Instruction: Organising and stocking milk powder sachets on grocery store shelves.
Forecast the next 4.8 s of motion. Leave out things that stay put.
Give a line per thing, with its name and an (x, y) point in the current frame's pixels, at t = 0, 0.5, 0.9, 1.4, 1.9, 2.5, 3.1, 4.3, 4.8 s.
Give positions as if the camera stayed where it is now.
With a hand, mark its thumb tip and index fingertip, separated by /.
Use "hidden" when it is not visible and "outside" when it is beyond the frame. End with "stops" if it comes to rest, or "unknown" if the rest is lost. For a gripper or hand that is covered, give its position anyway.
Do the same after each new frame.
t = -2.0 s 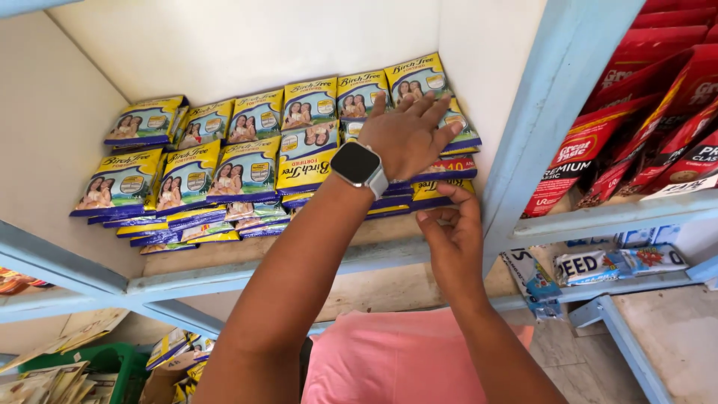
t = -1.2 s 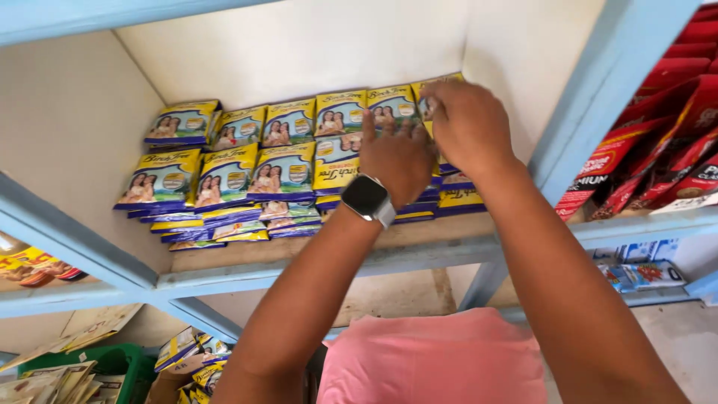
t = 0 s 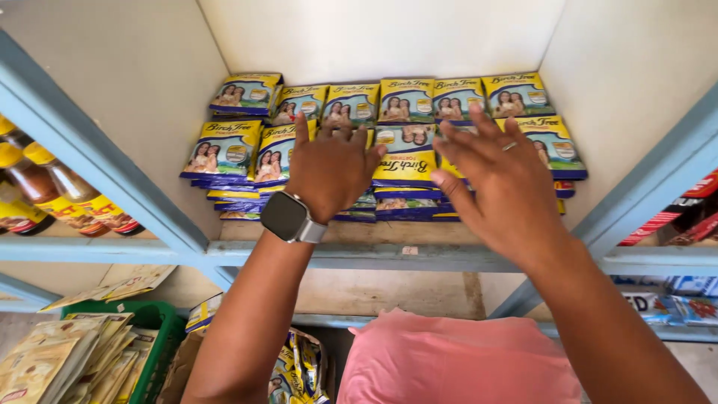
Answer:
yellow Birch Tree milk powder twin sachet: hidden hidden hidden hidden (255, 368) (242, 352) (339, 367) (408, 403) (434, 368)
left hand: (382, 147)/(365, 123) (328, 129)/(312, 137) (328, 145)/(310, 119) (230, 317)/(235, 296) (250, 387)/(242, 370) (246, 369)/(223, 341) (332, 373)/(318, 336) (390, 379)/(384, 371) outside/(404, 359)
right hand: (439, 174)/(438, 145) (371, 277)/(364, 254) (367, 275)/(364, 251) (354, 355)/(346, 340) outside outside/(312, 389) (360, 370)/(363, 340) (419, 363)/(415, 360) (470, 334)/(465, 338)

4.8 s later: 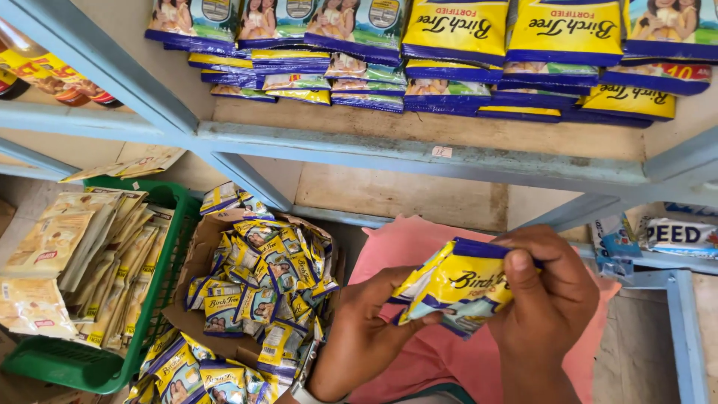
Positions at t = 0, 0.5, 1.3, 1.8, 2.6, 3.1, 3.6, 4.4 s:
yellow Birch Tree milk powder twin sachet: (460, 286) (414, 284) (420, 300) (387, 272) (373, 271) (411, 232) (410, 206) outside
left hand: (436, 320)/(425, 273) (386, 293)/(369, 258) (361, 276)/(363, 273) (323, 241)/(333, 245) (335, 236)/(345, 247) (365, 221)/(370, 227) (354, 237)/(375, 214) outside
right hand: (513, 255)/(504, 259) (469, 258)/(479, 248) (484, 291)/(490, 286) (427, 296)/(449, 304) unknown

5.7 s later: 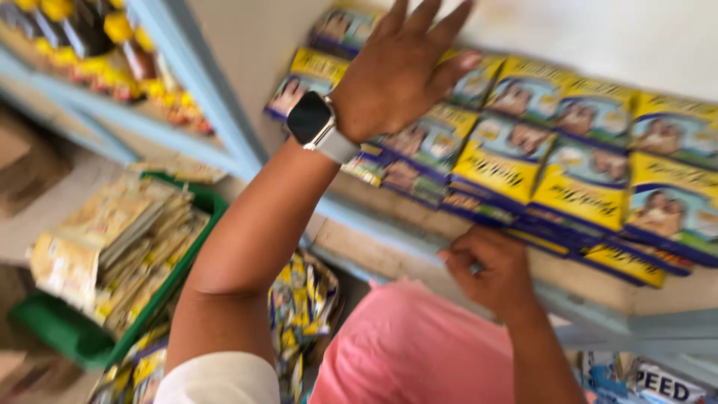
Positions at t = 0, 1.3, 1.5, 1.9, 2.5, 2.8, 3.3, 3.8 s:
yellow Birch Tree milk powder twin sachet: hidden (286, 269) (357, 331) (404, 349) (413, 366) (408, 359) (395, 343) (406, 340)
left hand: (467, 72)/(465, 10) (283, 288)/(295, 269) outside/(353, 392) outside outside outside (392, 326)/(382, 312) (396, 372)/(388, 324)
right hand: (444, 253)/(459, 258) (345, 328)/(334, 328) (387, 281)/(349, 284) (439, 288)/(410, 280) (434, 299)/(427, 298) (430, 296)/(423, 298) (416, 323)/(404, 324) (428, 331)/(428, 321)

